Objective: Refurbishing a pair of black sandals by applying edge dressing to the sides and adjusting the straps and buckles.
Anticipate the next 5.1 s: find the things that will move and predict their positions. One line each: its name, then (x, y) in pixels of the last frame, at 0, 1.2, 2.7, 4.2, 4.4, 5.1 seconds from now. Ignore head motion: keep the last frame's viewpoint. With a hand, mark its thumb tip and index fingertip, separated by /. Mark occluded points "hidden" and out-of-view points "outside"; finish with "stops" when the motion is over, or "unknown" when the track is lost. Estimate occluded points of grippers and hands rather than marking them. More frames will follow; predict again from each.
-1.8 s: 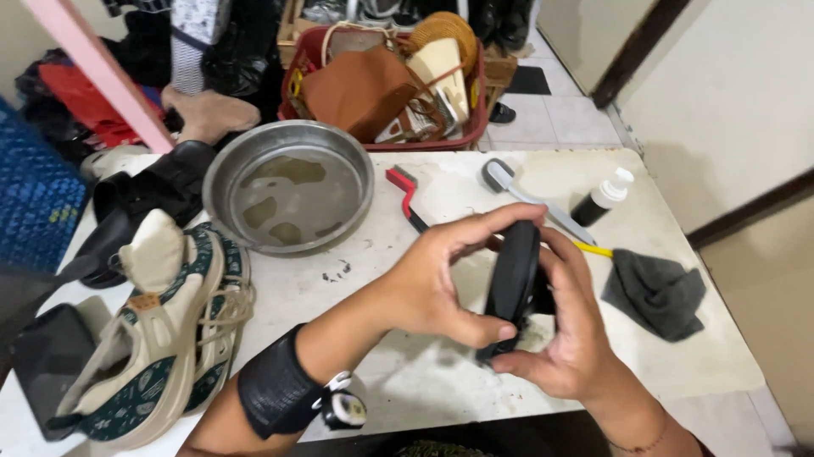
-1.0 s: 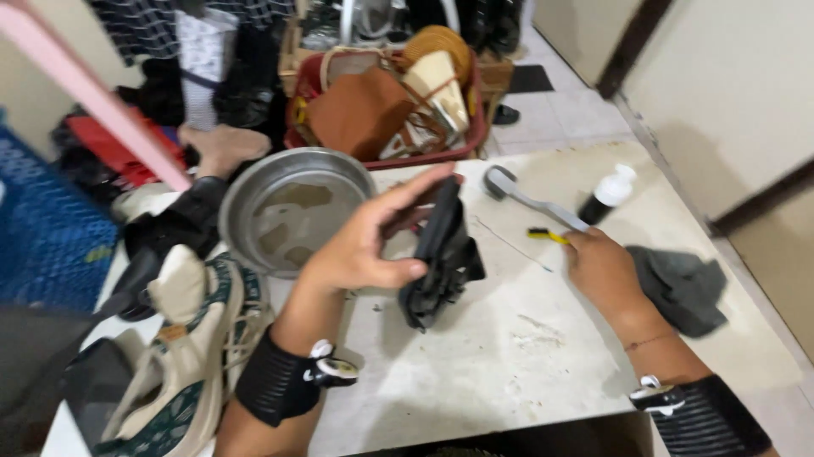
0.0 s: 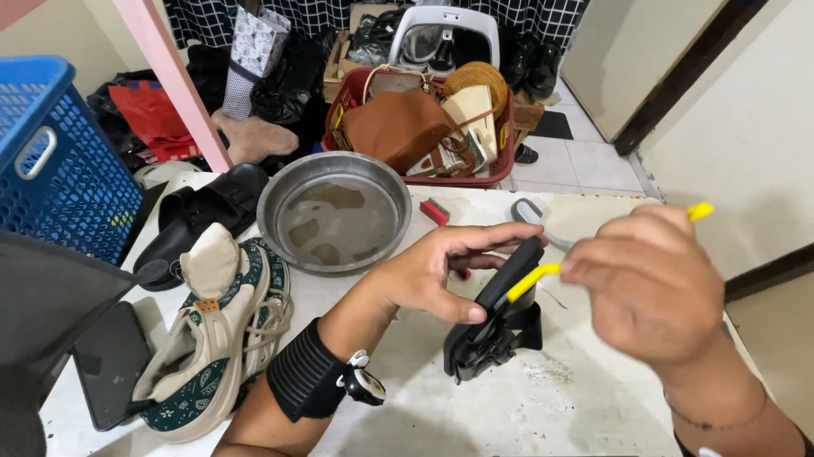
black buckled sandal: (496, 311) (501, 314) (501, 308) (505, 313) (513, 314) (512, 318)
yellow-handled brush: (604, 251) (613, 245) (628, 256) (633, 246) (615, 279) (612, 260)
left hand: (485, 316)/(535, 230) (505, 312)/(544, 236) (511, 276)/(549, 223) (522, 308)/(557, 240) (520, 314)/(562, 248) (512, 314)/(557, 251)
right hand: (591, 252)/(564, 286) (615, 247)/(583, 276) (586, 288)/(585, 303) (626, 246)/(604, 280) (608, 272)/(589, 297) (598, 248)/(591, 269)

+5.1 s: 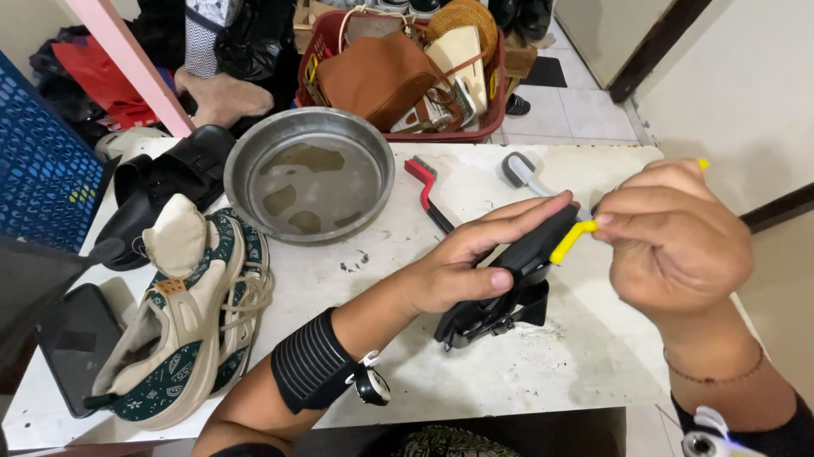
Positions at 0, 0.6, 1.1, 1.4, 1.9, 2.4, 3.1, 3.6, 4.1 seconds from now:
black buckled sandal: (511, 282) (508, 278) (507, 281) (503, 281) (510, 274) (521, 266) (498, 249) (495, 248) (492, 244)
yellow-handled brush: (623, 212) (590, 219) (589, 208) (581, 216) (572, 223) (571, 214) (638, 200) (568, 257) (587, 249)
left hand: (512, 279)/(561, 205) (509, 274)/(559, 200) (507, 278)/(557, 202) (501, 275)/(553, 199) (498, 270)/(555, 198) (502, 265)/(558, 198) (496, 235)/(512, 153) (516, 219)/(497, 149) (514, 217)/(498, 150)
right hand: (607, 200)/(599, 224) (599, 202)/(598, 215) (594, 215)/(596, 218) (577, 225)/(588, 226) (565, 236)/(578, 238) (563, 230)/(577, 232) (582, 212)/(573, 234) (511, 296)/(532, 298) (533, 279)/(543, 293)

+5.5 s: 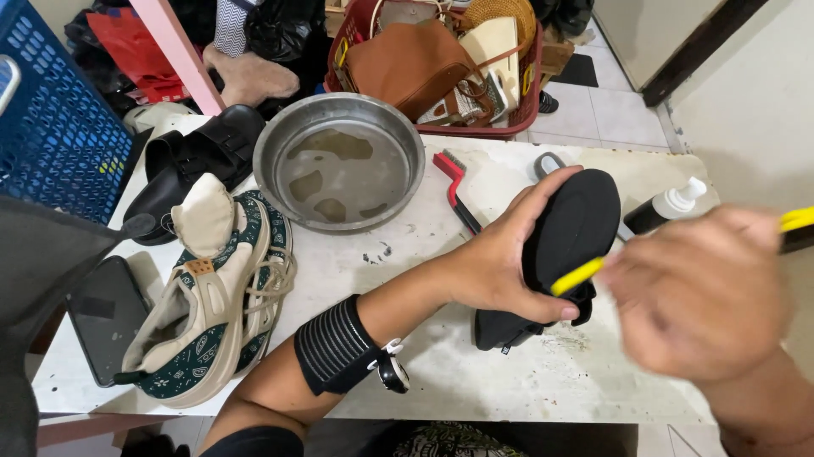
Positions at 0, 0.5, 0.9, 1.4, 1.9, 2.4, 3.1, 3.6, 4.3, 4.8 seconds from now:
yellow-handled brush: (687, 250) (695, 249) (688, 267) (685, 258) (687, 252) (685, 241) (675, 231) (670, 245) (667, 247) (676, 232)
right hand: (632, 258)/(616, 280) (605, 270)/(644, 271) (594, 277)/(623, 290) (609, 254)/(623, 279) (637, 248)/(622, 294) (610, 236)/(620, 265) (630, 235)/(610, 270) (608, 246)/(617, 273) (622, 242)/(614, 269) (625, 248)/(625, 242)

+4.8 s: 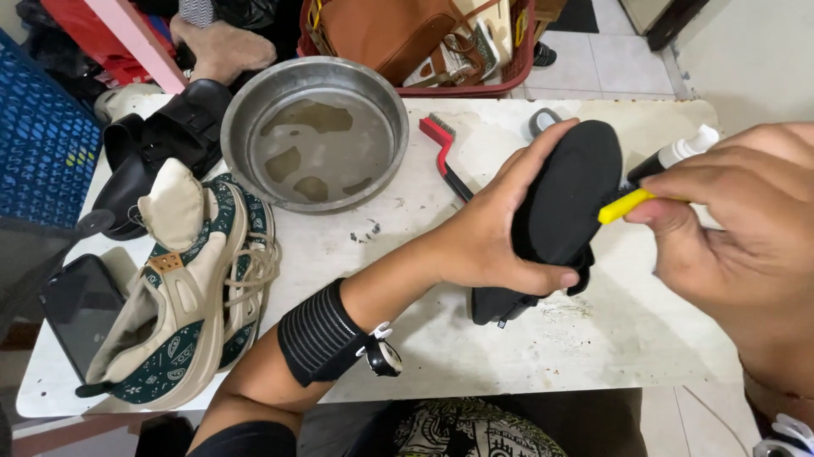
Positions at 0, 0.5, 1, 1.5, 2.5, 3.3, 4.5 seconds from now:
black buckled sandal: (553, 222) (559, 223) (559, 222) (552, 220) (552, 216) (544, 201) (522, 214)
yellow-handled brush: (693, 188) (701, 180) (682, 214) (694, 179) (671, 201) (623, 266) (596, 292)
left hand: (572, 281)/(576, 120) (573, 285)/(582, 124) (571, 284)/(583, 122) (566, 280)/(580, 122) (567, 278)/(574, 122) (568, 221)/(543, 120) (552, 199)/(523, 176)
right hand: (633, 210)/(634, 202) (644, 184)/(645, 189) (624, 214)/(628, 218) (644, 184)/(646, 181) (635, 209)/(631, 197) (569, 273)/(581, 264) (535, 274)/(538, 288)

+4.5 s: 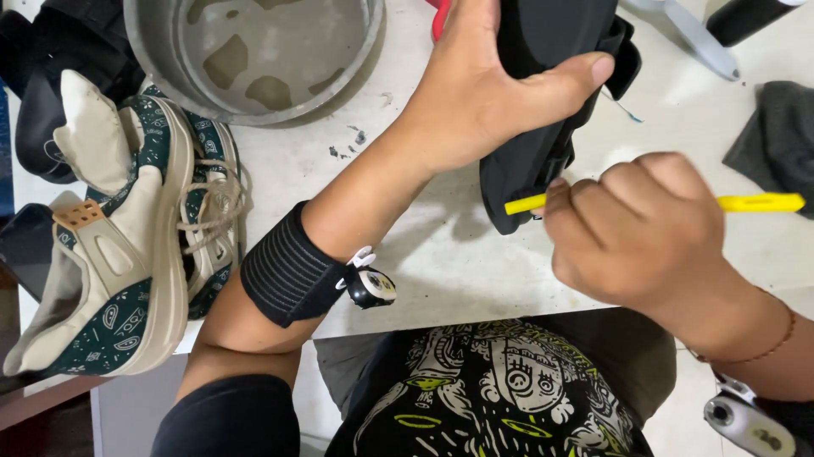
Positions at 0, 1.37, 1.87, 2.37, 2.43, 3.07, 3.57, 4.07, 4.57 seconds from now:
black buckled sandal: (549, 95) (537, 124) (530, 135) (529, 141) (527, 142) (538, 146) stops
yellow-handled brush: (655, 203) (644, 204) (633, 213) (621, 216) (622, 205) (613, 227) (609, 230) (605, 235) (598, 233)
left hand: (602, 61)/(554, 28) (596, 52)/(551, 81) (590, 61)/(556, 92) (598, 71)/(539, 98) (596, 72)/(537, 98) (434, 97)/(412, 108) (418, 136)/(398, 146) (414, 149)/(393, 157) (411, 155)/(391, 163)
right hand: (566, 183)/(570, 201) (562, 181)/(576, 219) (556, 195)/(567, 222) (543, 199)/(547, 220) (562, 193)/(562, 218) (545, 210)/(548, 235) (543, 215)/(550, 243) (545, 216)/(551, 253) (533, 214)/(557, 256)

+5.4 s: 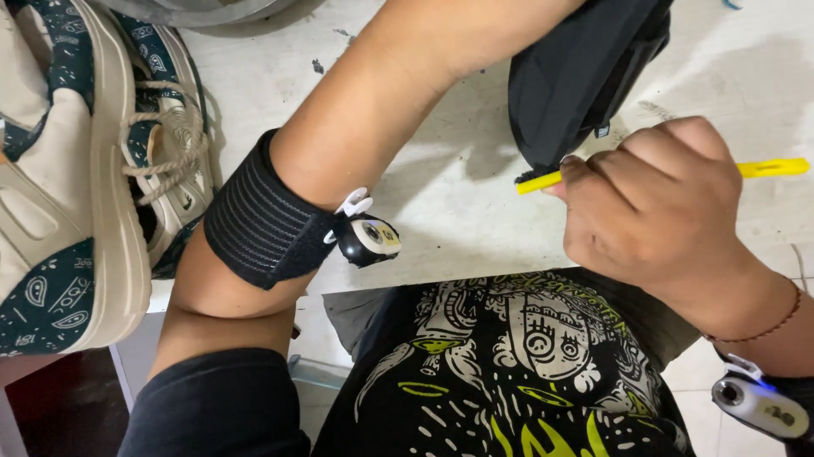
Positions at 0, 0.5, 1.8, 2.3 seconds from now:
black buckled sandal: (585, 66) (584, 66) (576, 50) (577, 56)
yellow-handled brush: (664, 174) (675, 161) (717, 94) (714, 166)
left hand: (416, 86)/(390, 95) (412, 87)/(386, 97) (416, 62)/(385, 68) (421, 73)/(390, 79)
right hand: (566, 160)/(590, 196) (587, 143)/(597, 163) (642, 75)/(645, 86) (610, 142)/(608, 166)

